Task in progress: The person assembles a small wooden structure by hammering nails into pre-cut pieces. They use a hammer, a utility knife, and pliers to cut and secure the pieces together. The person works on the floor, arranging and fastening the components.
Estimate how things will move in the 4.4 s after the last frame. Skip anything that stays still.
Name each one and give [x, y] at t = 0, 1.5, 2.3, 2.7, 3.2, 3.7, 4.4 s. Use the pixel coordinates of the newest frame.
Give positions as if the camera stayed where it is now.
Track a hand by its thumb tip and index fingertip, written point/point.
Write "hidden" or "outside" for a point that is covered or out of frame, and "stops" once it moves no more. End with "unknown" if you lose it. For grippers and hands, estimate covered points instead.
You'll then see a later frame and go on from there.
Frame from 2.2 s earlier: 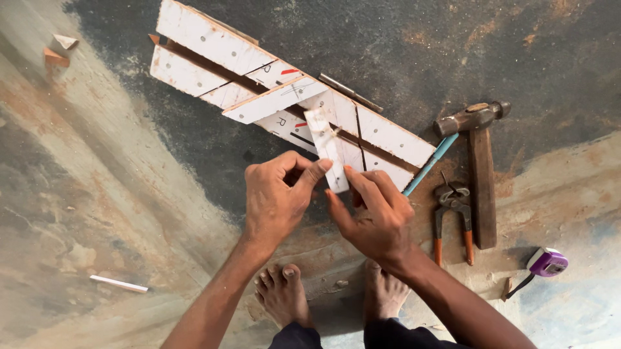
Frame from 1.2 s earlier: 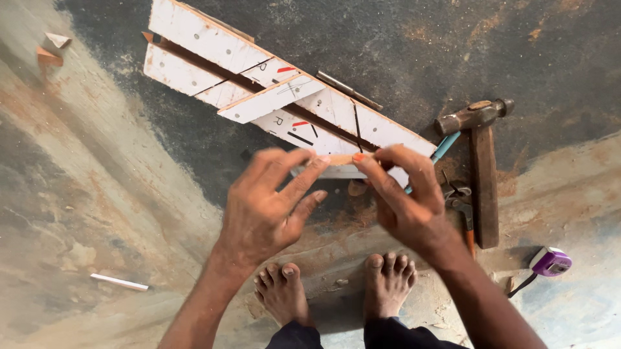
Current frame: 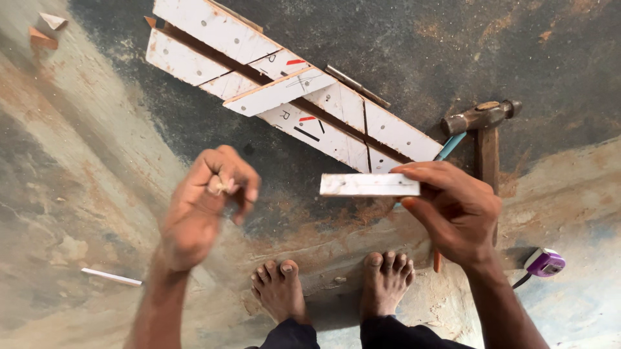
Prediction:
white wooden miter box: [291, 96] [298, 104] [307, 98] [307, 98] [301, 100] stops
short white wooden strip: [370, 185] [334, 138] [329, 135] stops
left hand: [230, 183]/[240, 197] [333, 135]/[293, 77] [330, 136]/[311, 74] [339, 139]/[311, 77] [342, 139]/[307, 79] [338, 133]/[307, 79] [345, 145]/[302, 74]
right hand: [405, 195]/[407, 174] [338, 185]/[353, 154] [338, 181]/[346, 163] [338, 181]/[348, 164] [346, 177]/[351, 163] stops

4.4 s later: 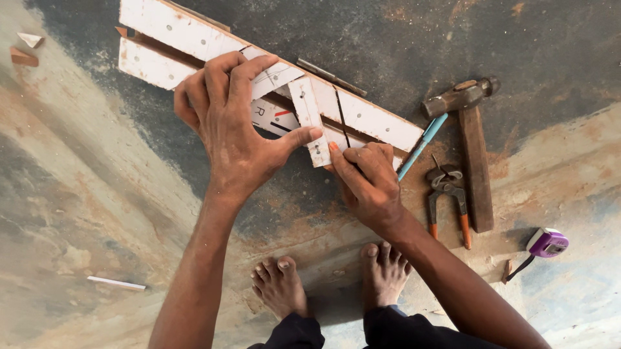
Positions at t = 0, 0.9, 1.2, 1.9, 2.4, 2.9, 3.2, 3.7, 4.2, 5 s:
white wooden miter box: [269, 89] [274, 91] [264, 102] [252, 92] [252, 90] [210, 127] [192, 143] [176, 159] [174, 163] [181, 158]
short white wooden strip: [310, 122] [309, 125] [300, 129] [294, 123] [294, 118] [244, 140] [221, 149] [203, 163] [202, 170] [207, 164]
ball-peen hammer with wooden handle: [473, 141] [473, 141] [477, 140] [418, 226] [378, 150] [463, 187] [444, 165] [310, 173] [331, 198] [336, 201]
left hand: [323, 134]/[271, 64] [318, 126]/[266, 61] [316, 124]/[253, 58] [314, 109]/[243, 14] [310, 104]/[239, 4] unknown
right hand: [329, 165]/[330, 150] [347, 165]/[360, 144] [446, 172]/[499, 159] [402, 230]/[410, 208] [387, 195]/[402, 190] [433, 225]/[447, 230] [416, 210]/[432, 213] [333, 216]/[344, 201] [317, 224]/[326, 206] [316, 221]/[326, 200]

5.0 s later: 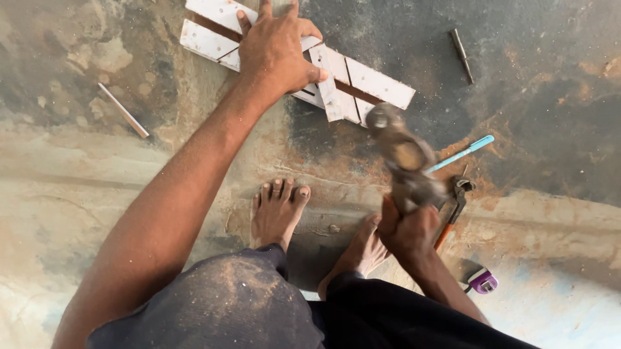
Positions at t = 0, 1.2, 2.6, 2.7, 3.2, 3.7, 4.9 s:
white wooden miter box: [299, 64] [297, 63] [318, 68] stops
short white wooden strip: [326, 83] [323, 81] [346, 89] stops
ball-peen hammer with wooden handle: [408, 174] [350, 209] hidden hidden [365, 213] [389, 183] [380, 101]
small metal nail: hidden hidden [371, 178] [365, 179] [339, 67] hidden hidden
left hand: [324, 79]/[317, 37] [322, 77]/[306, 13] [370, 185]/[373, 172] [358, 173]/[364, 166] [341, 60]/[341, 56] [341, 62]/[338, 59] [341, 57]/[338, 52]
right hand: [385, 182]/[395, 172] [367, 238]/[368, 257] [380, 174]/[373, 180] [370, 176]/[363, 183] [375, 244]/[387, 224] [399, 227]/[401, 229] [392, 150]/[407, 158]

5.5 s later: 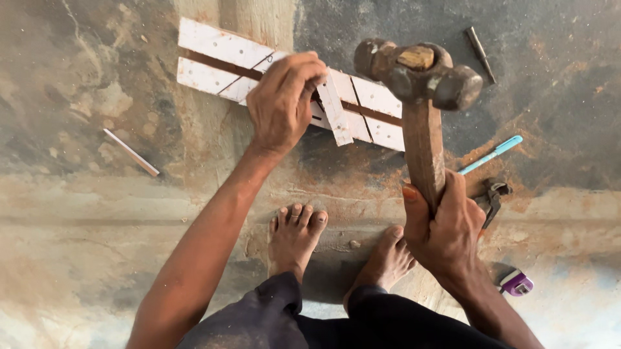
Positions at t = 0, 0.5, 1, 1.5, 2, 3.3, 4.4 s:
ball-peen hammer with wooden handle: [423, 131] [414, 132] [400, 124] [434, 145] [362, 130] [390, 128] [414, 112]
left hand: [326, 73]/[323, 69] [312, 63]/[312, 62] [323, 74]/[322, 73] [325, 74]/[321, 72] [324, 74]/[320, 71] [325, 83]/[308, 65] [323, 77]/[306, 61]
right hand: [411, 190]/[430, 182] [406, 186]/[424, 184] [401, 184]/[417, 176] [401, 178]/[424, 176] [390, 176]/[403, 179] [410, 167]/[404, 184] [421, 173]/[438, 123]

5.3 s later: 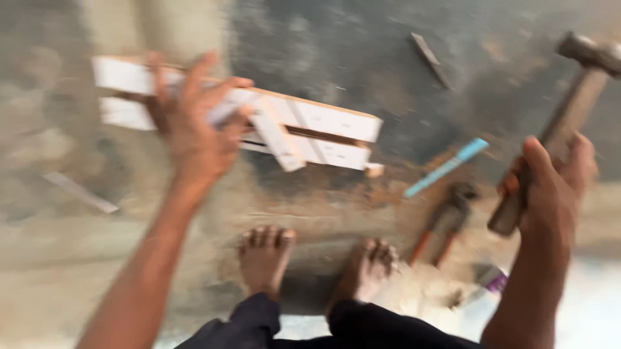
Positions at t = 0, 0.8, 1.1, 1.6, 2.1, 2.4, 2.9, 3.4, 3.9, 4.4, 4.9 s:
white wooden miter box: [238, 116] [239, 110] [217, 101] [202, 100] [193, 100] [193, 99] [194, 100] [192, 99] [241, 110] [253, 118] [256, 121]
short white wooden strip: [277, 136] [279, 128] [267, 122] [259, 122] [257, 123] [259, 122] [259, 122] [255, 120] [283, 130] [289, 136] [291, 136]
ball-peen hammer with wooden handle: [568, 116] [514, 115] stops
light blue pen: [446, 168] [457, 142] [346, 123] [313, 111] [296, 111] [293, 107] [291, 105] [295, 96] [536, 107] [485, 161] [464, 156]
left hand: [253, 106]/[240, 85] [278, 103]/[262, 86] [262, 102]/[255, 92] [255, 100]/[252, 92] [257, 99]/[250, 88] [255, 100]/[251, 89] [254, 100]/[251, 88] [255, 94]/[250, 90] [275, 110]/[260, 96] stops
right hand: [520, 132]/[535, 138] [468, 136]/[473, 132] [342, 115]/[332, 111] [304, 107]/[295, 97] [291, 107]/[285, 100] [289, 105]/[285, 98] [290, 104]/[285, 99] [293, 99]/[291, 95] [530, 102]/[530, 95] [489, 145]/[489, 129] [476, 159]/[471, 135]

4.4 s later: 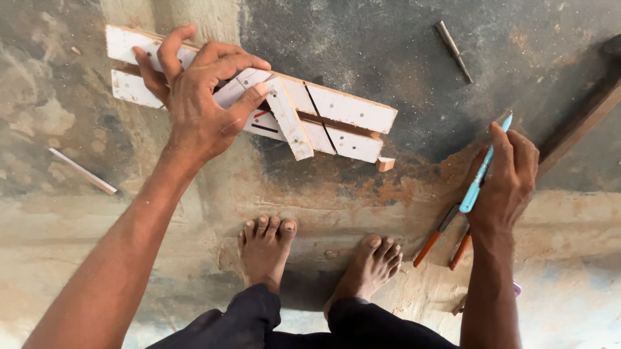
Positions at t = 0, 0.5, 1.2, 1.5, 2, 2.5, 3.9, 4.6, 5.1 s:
white wooden miter box: [252, 98] [256, 100] [256, 96] [252, 93] [246, 97] [251, 104] [250, 88] [254, 85] [248, 70]
short white wooden strip: [288, 119] [291, 119] [292, 119] [290, 114] [286, 116] [291, 121] [287, 107] [288, 104] [284, 90]
ball-peen hammer with wooden handle: [585, 118] [585, 118] [585, 118] [585, 125] [407, 151] [326, 131] [409, 239] [321, 130] [571, 168]
light blue pen: [486, 163] [465, 157] [453, 159] stops
left hand: [270, 92]/[264, 78] [274, 91]/[265, 76] [275, 89]/[265, 73] [271, 88]/[263, 70] [267, 91]/[254, 75] [267, 88]/[253, 73] [276, 81]/[255, 58] [254, 87]/[240, 32] [244, 76]/[238, 37]
right hand: [490, 151]/[491, 134] [476, 165]/[472, 140] [520, 146]/[592, 143] [545, 142]/[545, 138] [416, 189]/[419, 189] [366, 180]/[379, 182] [359, 208]/[366, 205] [354, 172]/[365, 175] [528, 202]/[553, 207]

